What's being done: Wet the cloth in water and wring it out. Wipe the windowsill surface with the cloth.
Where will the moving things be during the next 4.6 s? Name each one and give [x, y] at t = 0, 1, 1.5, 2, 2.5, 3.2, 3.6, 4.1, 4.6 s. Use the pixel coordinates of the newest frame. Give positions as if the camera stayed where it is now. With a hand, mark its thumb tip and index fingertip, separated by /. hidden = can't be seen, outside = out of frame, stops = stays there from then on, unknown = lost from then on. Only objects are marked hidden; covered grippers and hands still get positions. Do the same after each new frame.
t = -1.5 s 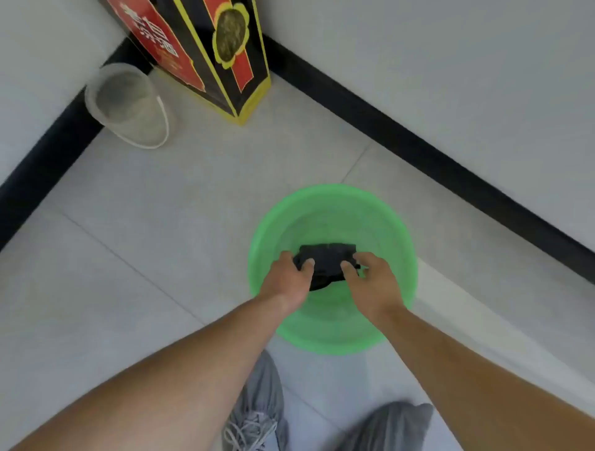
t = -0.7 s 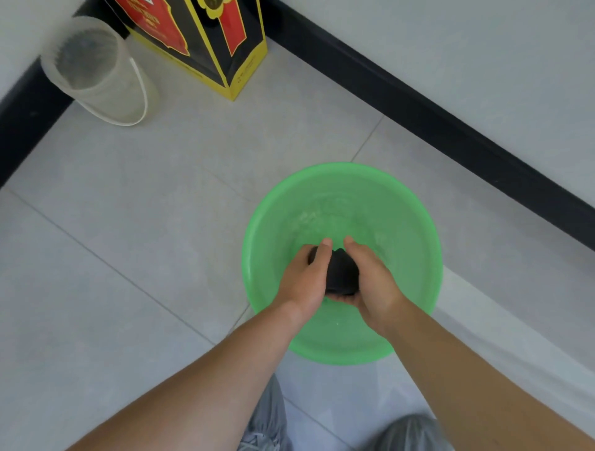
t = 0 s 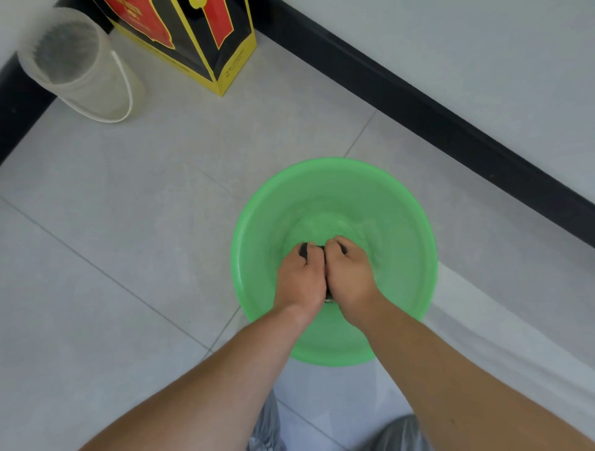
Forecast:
dark gray cloth: [325, 265] [331, 270] [333, 279] hidden hidden hidden hidden hidden hidden
left hand: [312, 248]/[319, 267] [316, 240]/[327, 264] [333, 239]/[329, 257] unknown

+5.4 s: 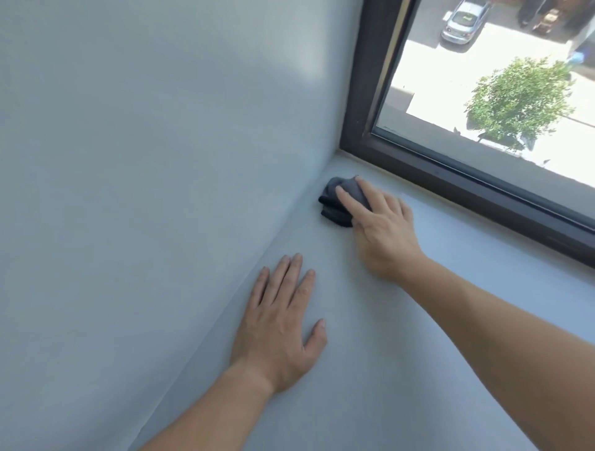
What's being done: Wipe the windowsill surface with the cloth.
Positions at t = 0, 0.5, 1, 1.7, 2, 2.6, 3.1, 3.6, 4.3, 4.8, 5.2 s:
dark gray cloth: [345, 201] [391, 204] [373, 255] [330, 216] [338, 240] [289, 275] [365, 267] [404, 244] [288, 336] [283, 284] [283, 311]
left hand: [319, 320]/[306, 271] [316, 318]/[305, 271] [321, 326]/[308, 277] [315, 325]/[303, 288] [291, 373]/[284, 333] [289, 377]/[281, 326] [290, 377]/[280, 324] [290, 376]/[281, 326] [248, 440]/[235, 382] [250, 440]/[229, 387] outside/[220, 435]
right hand: [362, 221]/[343, 188] [396, 227]/[395, 193] [374, 288]/[375, 248] [333, 235]/[329, 205] [353, 257]/[338, 226] [303, 294]/[282, 268] [379, 287]/[364, 254] [412, 266]/[404, 232] [307, 355]/[282, 323] [300, 299]/[279, 270] [302, 333]/[280, 301]

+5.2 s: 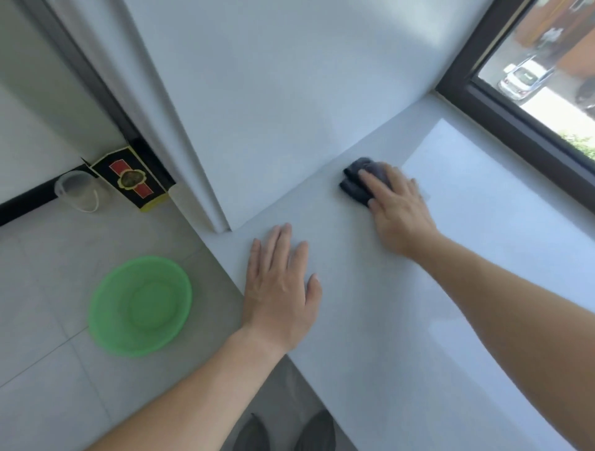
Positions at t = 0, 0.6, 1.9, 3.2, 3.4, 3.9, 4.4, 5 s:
dark gray cloth: [365, 180] [368, 226] [257, 247] [338, 287] [403, 223] [498, 180] [527, 175] [566, 202]
left hand: [311, 275]/[300, 244] [314, 291]/[295, 256] [347, 356]/[316, 315] [322, 363]/[304, 337] [338, 332]/[321, 304] [417, 221]/[405, 201] [444, 204]/[437, 178] [445, 206]/[439, 179]
right hand: [375, 202]/[365, 173] [377, 252]/[366, 219] [279, 263]/[252, 238] [370, 297]/[338, 284] [419, 246]/[404, 215] [505, 205]/[510, 170] [529, 194]/[528, 168] [555, 219]/[565, 202]

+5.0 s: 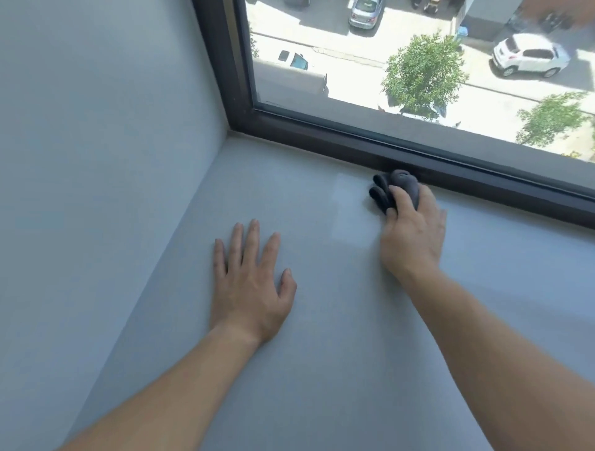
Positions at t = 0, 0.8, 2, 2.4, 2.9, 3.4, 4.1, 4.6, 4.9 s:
dark gray cloth: [395, 192] [331, 228] [377, 248] [365, 270] [358, 278] [343, 288] [299, 391] [326, 411] outside
left hand: [284, 271]/[271, 235] [270, 292]/[263, 255] [260, 328]/[251, 285] [237, 376]/[234, 327] [247, 378]/[239, 326] [249, 373]/[242, 322] [221, 443]/[224, 380] [219, 447]/[232, 386] outside/[246, 389]
right hand: [394, 214]/[395, 191] [325, 249]/[322, 221] [380, 265]/[372, 235] [366, 291]/[357, 260] [356, 298]/[356, 266] [346, 311]/[339, 280] [314, 422]/[294, 383] [338, 447]/[321, 403] outside

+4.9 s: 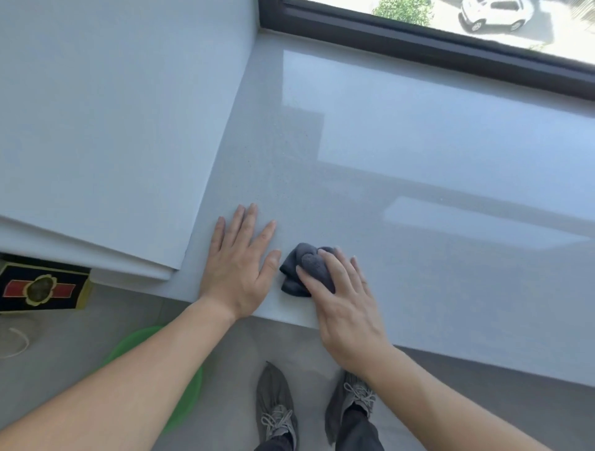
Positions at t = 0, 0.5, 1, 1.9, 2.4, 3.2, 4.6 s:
dark gray cloth: [308, 270] [307, 291] [360, 277] [420, 178] [417, 129] [364, 108] [387, 135]
left hand: [274, 249]/[270, 217] [275, 249]/[271, 221] [333, 226]/[325, 196] [361, 207]/[343, 180] [352, 211]/[339, 193] [327, 126]/[319, 102] [355, 157]/[346, 141]
right hand: [320, 296]/[303, 266] [324, 318]/[304, 287] [380, 299]/[358, 273] [437, 198]/[418, 174] [426, 150]/[414, 124] [375, 122]/[363, 104] [396, 150]/[381, 133]

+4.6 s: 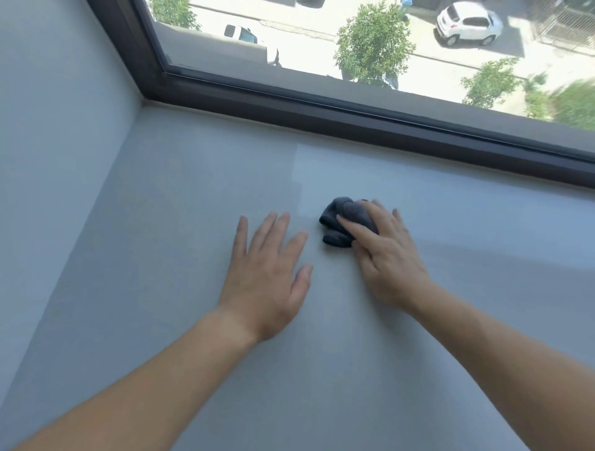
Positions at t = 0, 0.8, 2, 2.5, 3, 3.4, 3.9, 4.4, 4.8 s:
dark gray cloth: [348, 222] [365, 264] [391, 330] outside outside outside [430, 377] [458, 277] [437, 260]
left hand: [305, 265]/[297, 235] [330, 290]/[316, 251] [296, 407]/[283, 343] [291, 407]/[287, 346] [292, 415]/[289, 360] [367, 407]/[359, 350] [368, 394]/[355, 336] [366, 392]/[351, 338] [368, 354]/[352, 315]
right hand: [359, 241]/[342, 218] [379, 292]/[360, 262] [392, 362]/[389, 321] outside/[319, 449] outside outside [447, 406]/[432, 367] [466, 303]/[458, 268] [449, 283]/[435, 250]

